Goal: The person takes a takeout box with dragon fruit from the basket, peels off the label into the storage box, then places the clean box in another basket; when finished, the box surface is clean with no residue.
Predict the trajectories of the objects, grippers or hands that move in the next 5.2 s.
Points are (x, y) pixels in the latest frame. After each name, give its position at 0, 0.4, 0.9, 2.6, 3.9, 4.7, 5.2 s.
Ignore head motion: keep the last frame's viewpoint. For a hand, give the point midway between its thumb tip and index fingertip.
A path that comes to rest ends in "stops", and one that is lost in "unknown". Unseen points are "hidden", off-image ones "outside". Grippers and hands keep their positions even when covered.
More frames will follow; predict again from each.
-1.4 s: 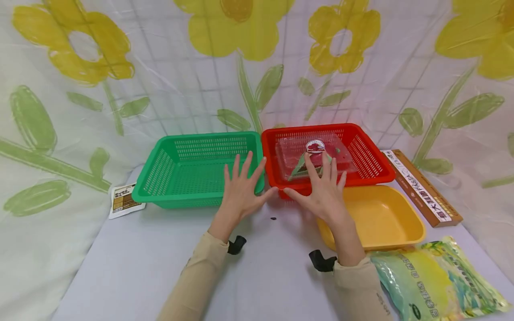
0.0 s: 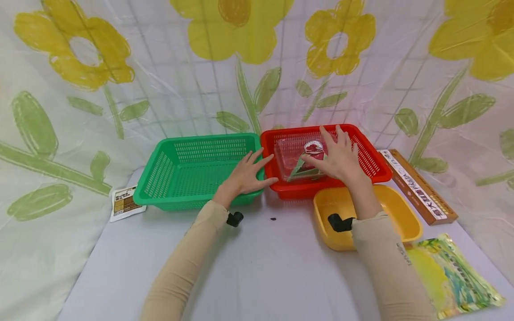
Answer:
clear takeout box with dragon fruit: (310, 158) (310, 158) (312, 158) hidden (310, 156) (317, 153) (329, 141)
round red and white fruit label: (314, 148) (314, 148) (312, 148) hidden (306, 147) (315, 143) (329, 131)
right hand: (310, 142) (315, 131) (323, 135) unknown

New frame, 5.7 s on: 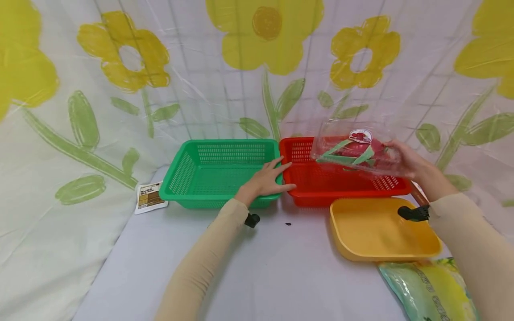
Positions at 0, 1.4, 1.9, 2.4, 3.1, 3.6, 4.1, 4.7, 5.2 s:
clear takeout box with dragon fruit: (357, 147) hidden (316, 243) (297, 264) (284, 264) (285, 261) stops
round red and white fruit label: (361, 136) hidden (315, 227) (293, 248) (283, 251) (284, 246) stops

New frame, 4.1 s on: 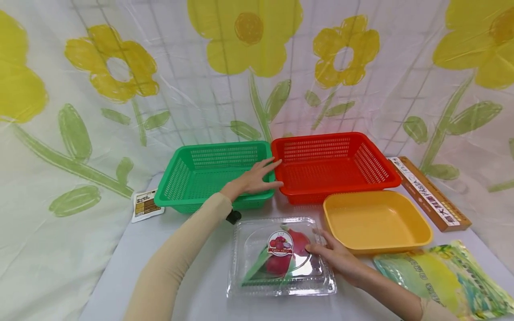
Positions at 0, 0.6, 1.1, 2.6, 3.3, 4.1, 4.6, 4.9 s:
round red and white fruit label: (280, 243) (281, 243) (280, 243) (278, 244) (278, 244) (277, 244) (284, 235) (292, 231)
left hand: (278, 172) (268, 186) (254, 219) (258, 252) stops
right hand: (306, 238) (308, 239) (307, 236) (307, 225) (284, 236) (279, 235) (288, 227) (296, 223)

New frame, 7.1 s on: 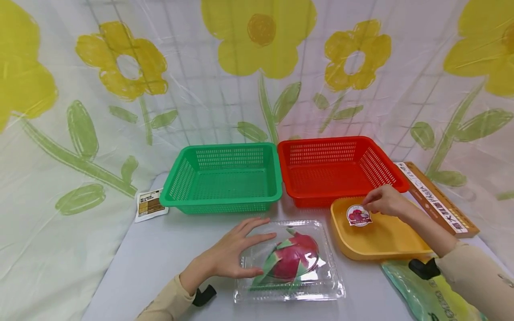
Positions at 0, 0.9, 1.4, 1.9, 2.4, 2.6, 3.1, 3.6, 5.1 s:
right hand: (359, 208) (364, 211) (361, 209) (357, 210) (349, 216) (345, 217) (334, 216) (316, 210) (276, 204)

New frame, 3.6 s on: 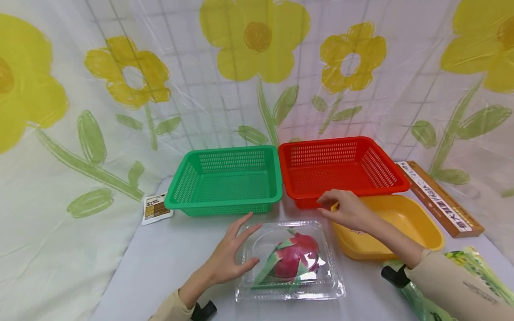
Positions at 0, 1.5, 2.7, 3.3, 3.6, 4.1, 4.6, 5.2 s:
clear takeout box with dragon fruit: (290, 260) (288, 260) (273, 254) (274, 256) (273, 255) (272, 257) (263, 266) (245, 263)
left hand: (256, 243) (252, 247) (232, 239) (233, 235) (231, 234) (231, 234) (225, 236) (206, 233)
right hand: (314, 210) (276, 205) stops

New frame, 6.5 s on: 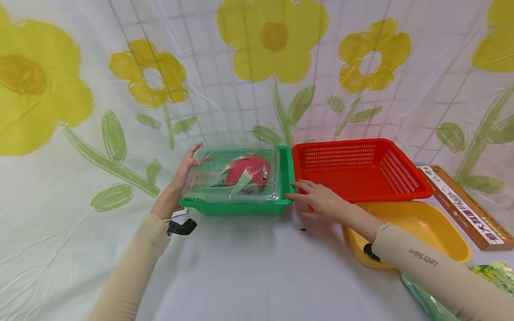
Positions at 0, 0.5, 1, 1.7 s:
clear takeout box with dragon fruit: (233, 173) (241, 162) (242, 165) (248, 173)
left hand: (198, 152) (211, 143) (215, 147) (225, 151)

